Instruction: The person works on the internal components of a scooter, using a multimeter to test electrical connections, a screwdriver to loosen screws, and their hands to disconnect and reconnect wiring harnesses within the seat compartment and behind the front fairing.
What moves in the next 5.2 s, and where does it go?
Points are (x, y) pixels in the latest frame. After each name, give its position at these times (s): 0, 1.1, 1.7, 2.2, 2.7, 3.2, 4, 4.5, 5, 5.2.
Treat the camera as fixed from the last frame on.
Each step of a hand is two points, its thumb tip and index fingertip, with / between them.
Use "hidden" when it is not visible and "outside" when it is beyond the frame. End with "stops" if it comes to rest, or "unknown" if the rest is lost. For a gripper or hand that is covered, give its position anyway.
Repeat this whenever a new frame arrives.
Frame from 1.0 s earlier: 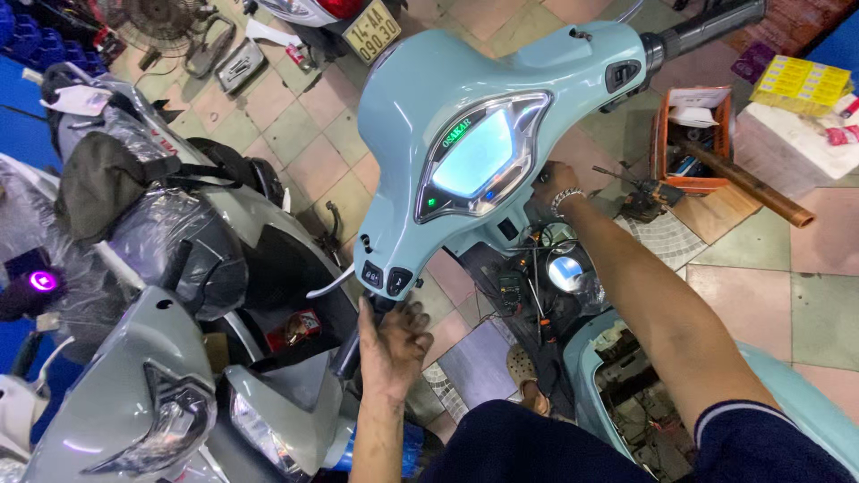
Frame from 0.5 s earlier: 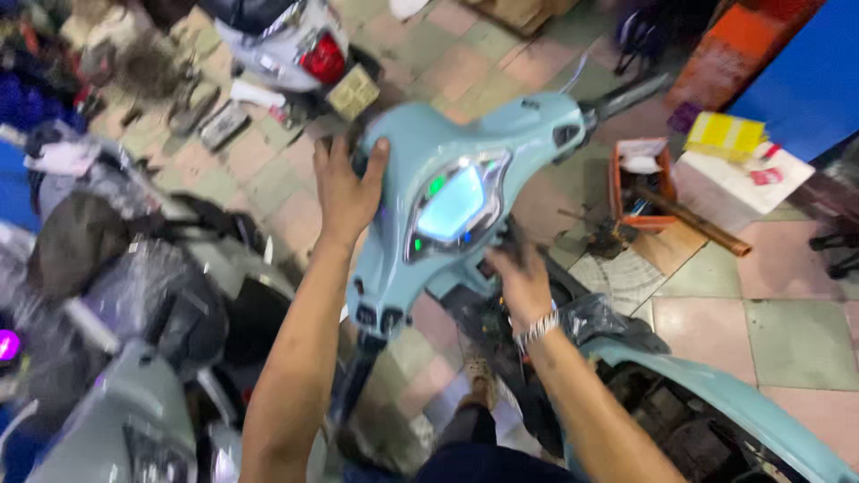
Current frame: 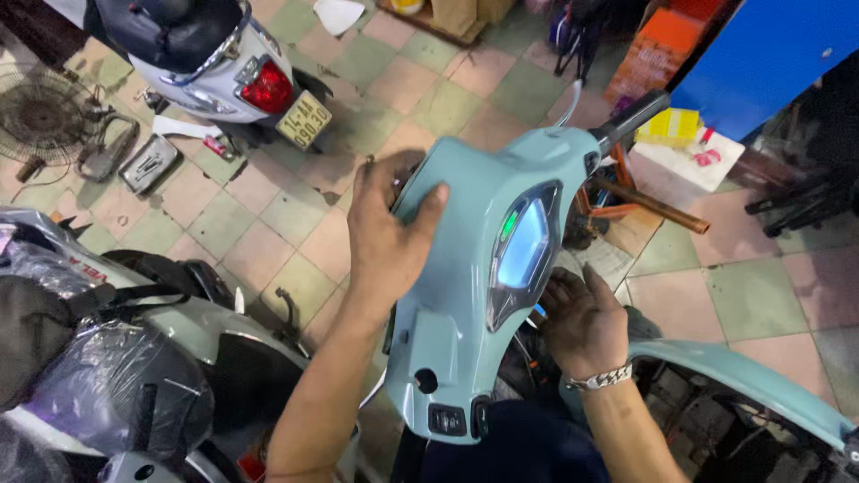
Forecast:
light blue handlebar cover with speedometer: (494, 255) (557, 312) (516, 331) (516, 331) (516, 331) (516, 331) (516, 331) (513, 312) (507, 306) (524, 315)
white wiring connector: hidden hidden hidden (472, 248) (481, 236) (487, 237) (485, 241) (465, 224) stops
left hand: (440, 191)/(415, 159) (509, 267)/(500, 250) (479, 247)/(472, 238) (475, 259)/(468, 243) (479, 249)/(474, 236) (481, 249)/(480, 235) (484, 256)/(474, 226) (553, 373)/(547, 340) (508, 368)/(496, 355) (530, 401)/(524, 383)
right hand: (581, 274)/(548, 268) (628, 323)/(608, 323) (489, 223)/(485, 200) (482, 225)/(485, 206) (492, 229)/(489, 219) (496, 229)/(495, 219) (493, 236)/(505, 229) (612, 140)/(582, 121) (607, 129)/(595, 110) (607, 129)/(589, 112)

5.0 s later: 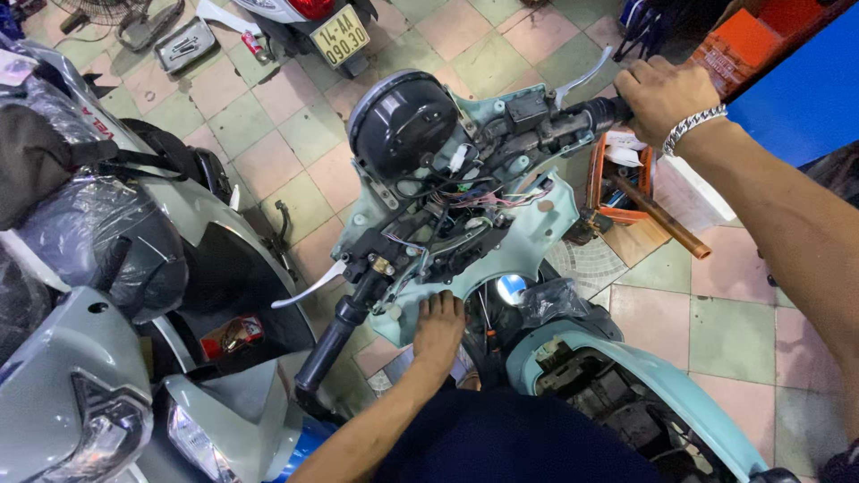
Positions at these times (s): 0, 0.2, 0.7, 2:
light blue handlebar cover with speedometer: (476, 262) (487, 269) (428, 145) (407, 163)
left hand: (459, 321)/(452, 306) (466, 351)/(466, 334) (334, 198)/(344, 194) (528, 261)/(523, 231)
right hand: (635, 110)/(629, 86) (635, 111)/(623, 87) (598, 165)/(616, 91) (579, 162)/(602, 96)

